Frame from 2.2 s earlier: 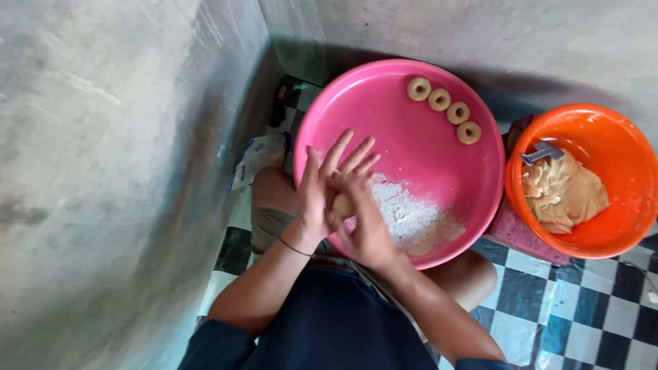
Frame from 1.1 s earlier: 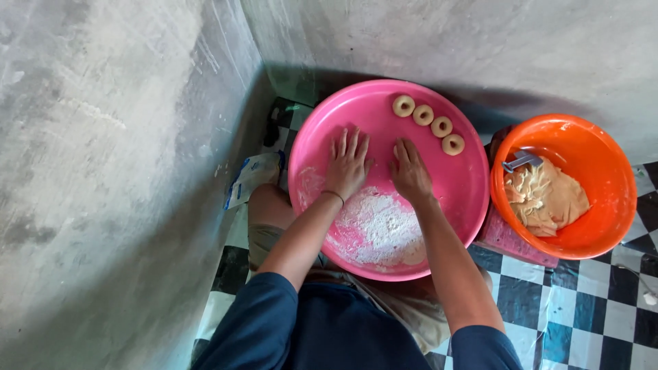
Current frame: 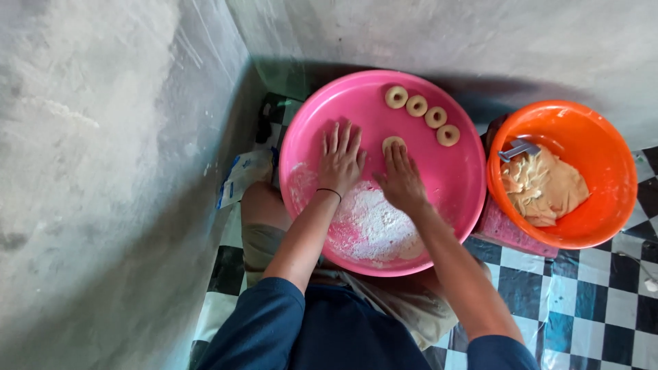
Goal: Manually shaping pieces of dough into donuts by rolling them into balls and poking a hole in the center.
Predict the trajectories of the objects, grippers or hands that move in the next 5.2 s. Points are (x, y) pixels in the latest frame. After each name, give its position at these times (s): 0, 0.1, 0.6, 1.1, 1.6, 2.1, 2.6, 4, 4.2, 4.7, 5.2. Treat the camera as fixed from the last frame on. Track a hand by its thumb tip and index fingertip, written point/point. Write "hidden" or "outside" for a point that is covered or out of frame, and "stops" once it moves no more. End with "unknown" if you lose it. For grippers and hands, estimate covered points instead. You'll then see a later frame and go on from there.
right hand: (374, 172)/(389, 146) (378, 169)/(395, 142) (375, 158)/(393, 137) (370, 170)/(385, 145) (375, 161)/(386, 137) (404, 148)/(395, 130) (402, 151)/(396, 124) (410, 173)/(401, 145) (411, 161)/(407, 136) (414, 173)/(397, 150) (396, 186)/(399, 153)

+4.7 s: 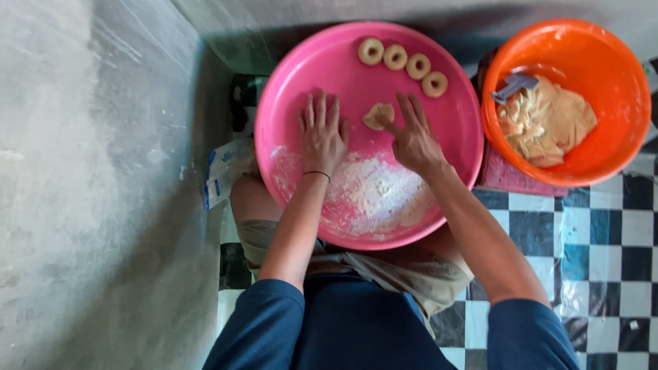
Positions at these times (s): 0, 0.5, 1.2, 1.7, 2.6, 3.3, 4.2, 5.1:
small piece of beige dough: (379, 116) (374, 117) (383, 116) (377, 116) (381, 114) (377, 117) (380, 132) (394, 118)
right hand: (400, 137)/(378, 115) (384, 154)/(381, 117) (404, 144)/(384, 121) (391, 151)/(383, 118) (388, 142)/(390, 114) (388, 151)/(372, 129) (392, 145)/(380, 121) (404, 111)/(414, 83)

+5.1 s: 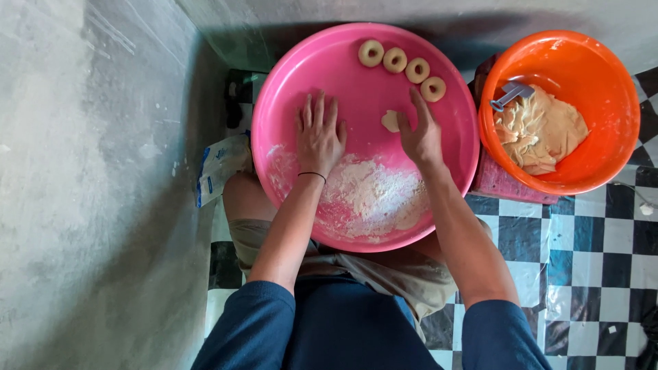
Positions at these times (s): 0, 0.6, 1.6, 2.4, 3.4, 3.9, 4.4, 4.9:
right hand: (401, 115)/(413, 87) (382, 135)/(384, 112) (377, 121)/(377, 102) (371, 129)/(366, 112) (382, 119)/(380, 102) (380, 120)/(373, 103) (368, 130)/(363, 114) (365, 134)/(363, 114)

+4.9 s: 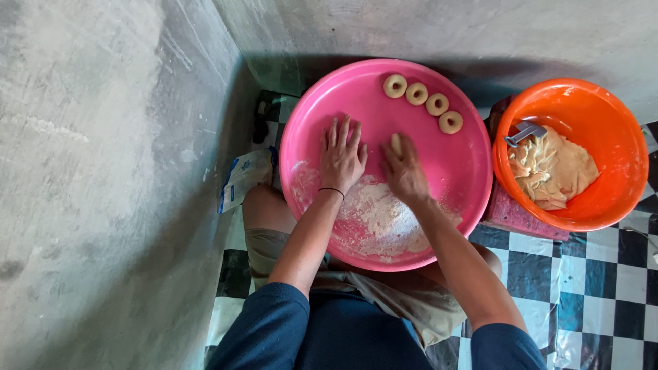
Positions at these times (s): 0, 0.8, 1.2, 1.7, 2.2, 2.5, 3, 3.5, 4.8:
small piece of beige dough: (398, 145) (390, 144) (414, 133) (408, 144) (403, 142) (399, 141) (394, 138) (397, 152) hidden
right hand: (382, 159)/(381, 141) (381, 150)/(388, 131) (414, 142)/(416, 124) (403, 145)/(404, 128) (383, 136)/(386, 108) (381, 137)/(385, 112) (380, 139)/(392, 114) (389, 157)/(391, 140) (395, 165)/(394, 153)

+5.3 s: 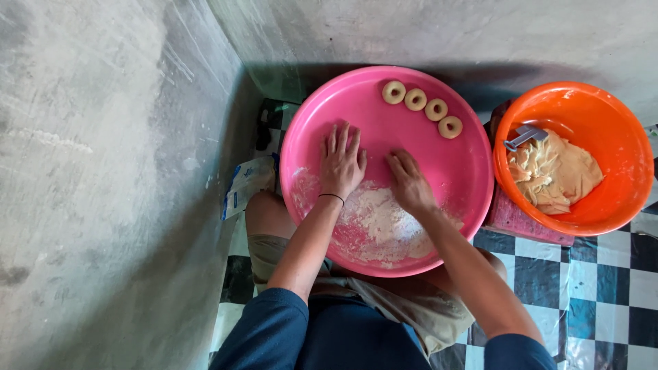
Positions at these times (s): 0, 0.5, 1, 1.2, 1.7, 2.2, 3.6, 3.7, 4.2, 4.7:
right hand: (391, 173)/(387, 154) (387, 165)/(389, 146) (381, 163)/(386, 145) (391, 176)/(387, 161) (400, 169)/(397, 152) (400, 170)/(398, 159) (380, 172)/(378, 157) (384, 177)/(379, 164) (389, 165)/(392, 141) (400, 159)/(405, 136)

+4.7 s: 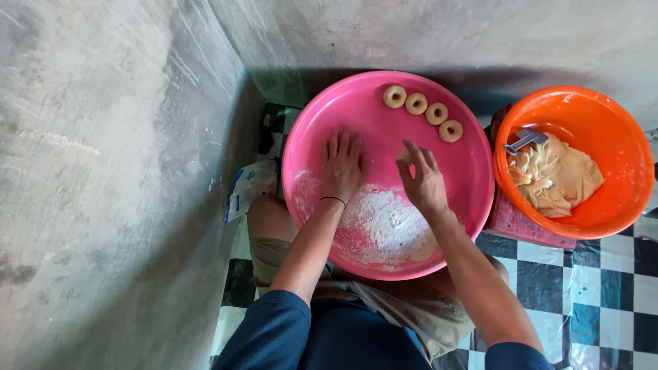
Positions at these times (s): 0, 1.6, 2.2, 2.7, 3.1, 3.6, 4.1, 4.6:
small piece of beige dough: (406, 159) (426, 146) (393, 176) (398, 151) (399, 150) (402, 149) (420, 150) hidden
right hand: (399, 162)/(404, 139) (414, 156)/(422, 137) (385, 180)/(385, 169) (396, 150)/(405, 124) (394, 174)/(394, 160) (403, 145)/(413, 118) (412, 152)/(421, 130) (382, 160)/(386, 141)

